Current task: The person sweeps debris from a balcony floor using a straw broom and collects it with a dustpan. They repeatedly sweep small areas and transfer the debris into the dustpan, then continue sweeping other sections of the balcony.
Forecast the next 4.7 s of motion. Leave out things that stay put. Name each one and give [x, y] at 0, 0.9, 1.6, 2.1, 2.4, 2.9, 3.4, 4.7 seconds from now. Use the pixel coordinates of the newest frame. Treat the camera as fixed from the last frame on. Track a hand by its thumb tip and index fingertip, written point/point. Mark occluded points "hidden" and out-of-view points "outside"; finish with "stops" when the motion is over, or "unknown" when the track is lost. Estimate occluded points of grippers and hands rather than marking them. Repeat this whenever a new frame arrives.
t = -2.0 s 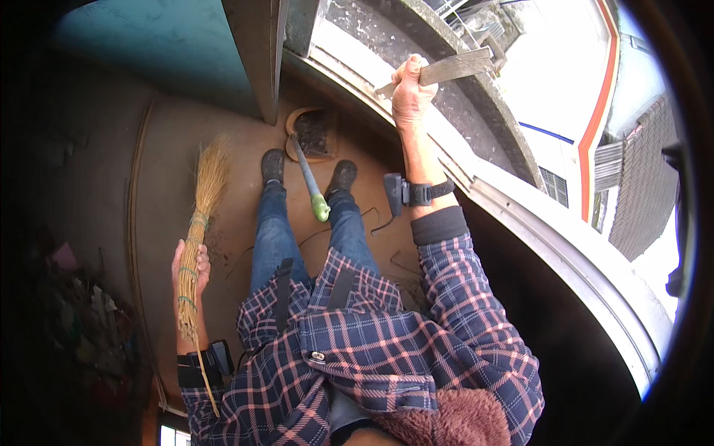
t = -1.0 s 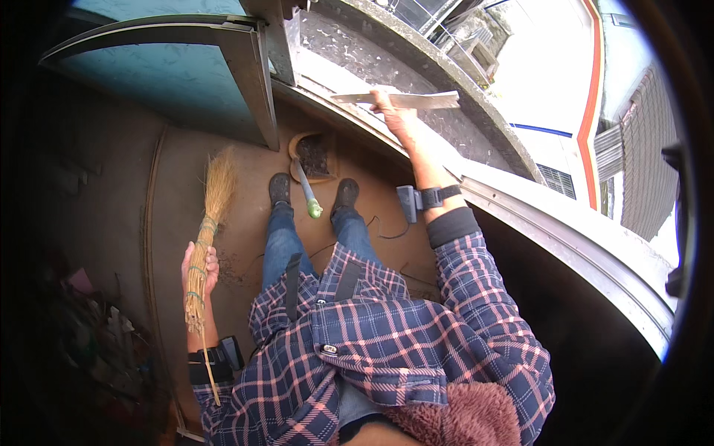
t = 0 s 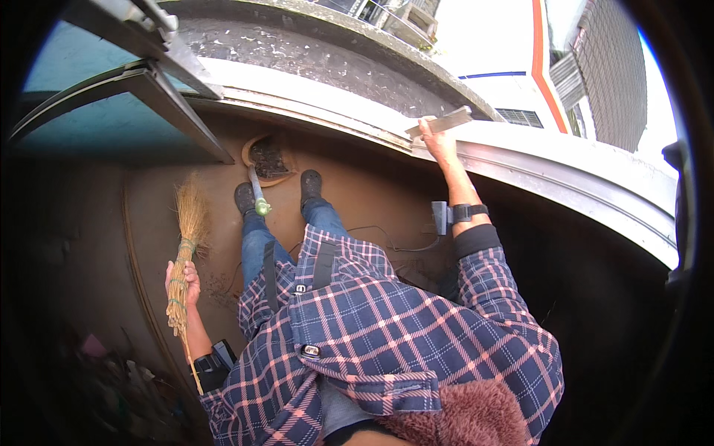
straw hand broom: [184, 259] [186, 250] [187, 251] [184, 255] [186, 253] [183, 252] [185, 254] [202, 208]
flat wooden slat: [440, 124] [438, 121] [426, 113] [427, 111] [416, 113] [378, 82] [316, 60] [394, 167]
left hand: [169, 259]/[184, 255] [171, 252]/[187, 251] [171, 256]/[187, 255] [168, 258]/[183, 256] [170, 256]/[185, 255] [168, 256]/[185, 253] [170, 258]/[187, 253] [191, 199]/[203, 207]
right hand: [417, 122]/[423, 122] [416, 123]/[422, 127] [409, 121]/[424, 122] [404, 117]/[411, 123] [403, 121]/[411, 122] [357, 92]/[362, 98] [298, 73]/[309, 80] [378, 162]/[376, 173]

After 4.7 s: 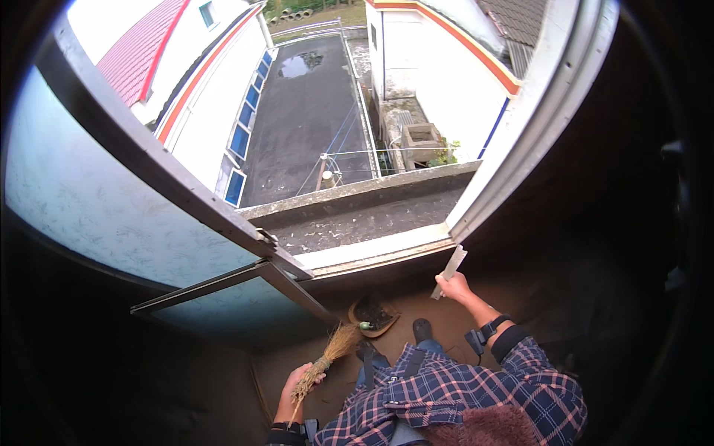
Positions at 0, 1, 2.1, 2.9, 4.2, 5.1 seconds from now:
straw hand broom: [318, 368] [358, 346] [466, 213] [439, 200] [442, 189] [448, 185]
left hand: [306, 363]/[318, 367] [359, 334]/[367, 339] [262, 380]/[266, 375] [277, 411]/[280, 407] [274, 390]/[275, 388] [276, 387]/[278, 384]
right hand: [436, 276]/[440, 285] [502, 320]/[500, 320] [461, 212]/[455, 203] [418, 207]/[416, 201] [423, 196]/[421, 192] [421, 195]/[425, 188]

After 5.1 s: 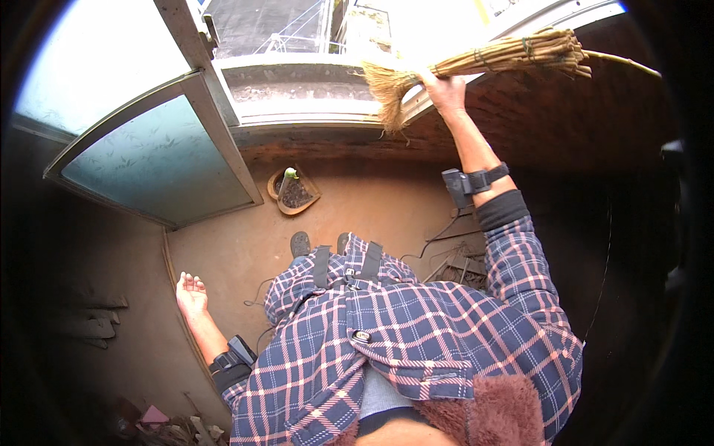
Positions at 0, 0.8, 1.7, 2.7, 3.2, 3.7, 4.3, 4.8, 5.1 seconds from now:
straw hand broom: [457, 67] [464, 72] [468, 67] [464, 92] [448, 83] [438, 82] [436, 87] [450, 81] [433, 71]
right hand: [420, 63]/[428, 59] [427, 69]/[434, 62] [434, 60]/[440, 58] [431, 77]/[441, 74] [410, 72]/[417, 67] [393, 72]/[398, 69] [408, 81]/[410, 73] [420, 82]/[422, 73] [407, 76]/[405, 70]

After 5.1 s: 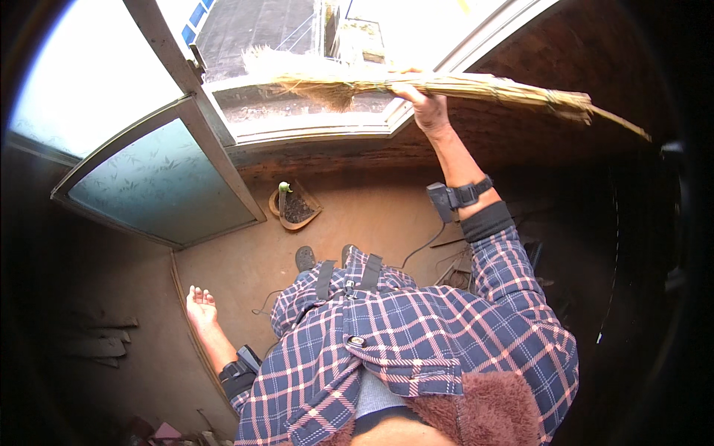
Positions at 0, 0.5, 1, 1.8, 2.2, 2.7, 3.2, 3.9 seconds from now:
straw hand broom: [422, 83] [440, 83] [444, 90] [427, 93] [423, 99] [428, 91] [442, 95] [411, 91]
right hand: [397, 89]/[394, 83] [411, 92]/[411, 83] [415, 92]/[416, 84] [402, 91]/[406, 83] [399, 99]/[402, 89] [398, 94]/[400, 84] [412, 93]/[413, 86] [386, 92]/[388, 86]

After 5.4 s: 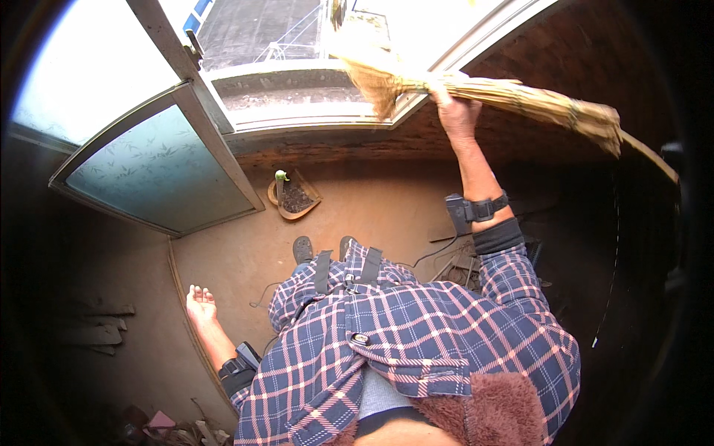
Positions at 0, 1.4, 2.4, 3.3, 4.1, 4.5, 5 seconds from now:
straw hand broom: [463, 88] [438, 73] [401, 75] [472, 72] [458, 78] [450, 74] [439, 72]
right hand: [429, 82]/[433, 78] [408, 71]/[413, 68] [375, 69]/[378, 66] [435, 71]/[440, 69] [421, 78]/[425, 73] [413, 73]/[419, 66] [399, 77]/[405, 71]

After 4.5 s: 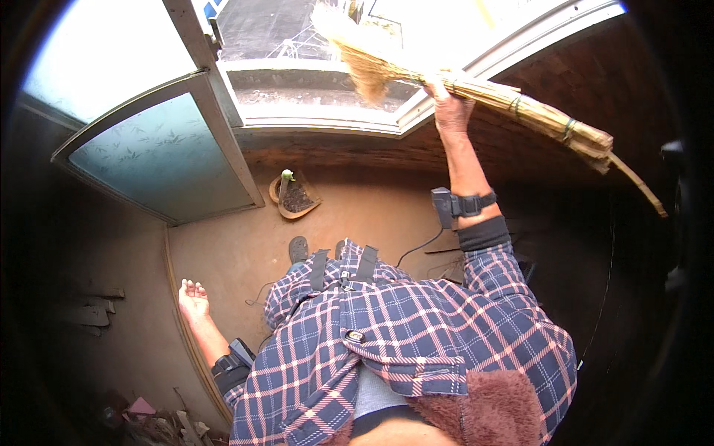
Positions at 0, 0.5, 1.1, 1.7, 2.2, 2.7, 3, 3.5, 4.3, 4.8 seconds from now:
straw hand broom: [457, 86] [446, 84] [419, 78] [464, 77] [465, 91] [467, 82] [449, 96] [441, 96] [437, 101] [431, 79]
left hand: [182, 284]/[184, 279] [183, 284]/[186, 279] [185, 282]/[187, 278] [185, 282]/[187, 279] [182, 273]/[185, 270] [184, 269]/[186, 266] [185, 276]/[188, 274] [184, 274]/[186, 272] [183, 277]/[185, 274] [182, 271]/[184, 269]
right hand: [422, 82]/[428, 76] [408, 85]/[414, 80] [383, 74]/[388, 69] [433, 73]/[435, 72] [432, 90]/[436, 83] [437, 76]/[443, 71] [425, 89]/[433, 83] [414, 93]/[419, 88] [406, 98]/[410, 91] [399, 76]/[401, 71]

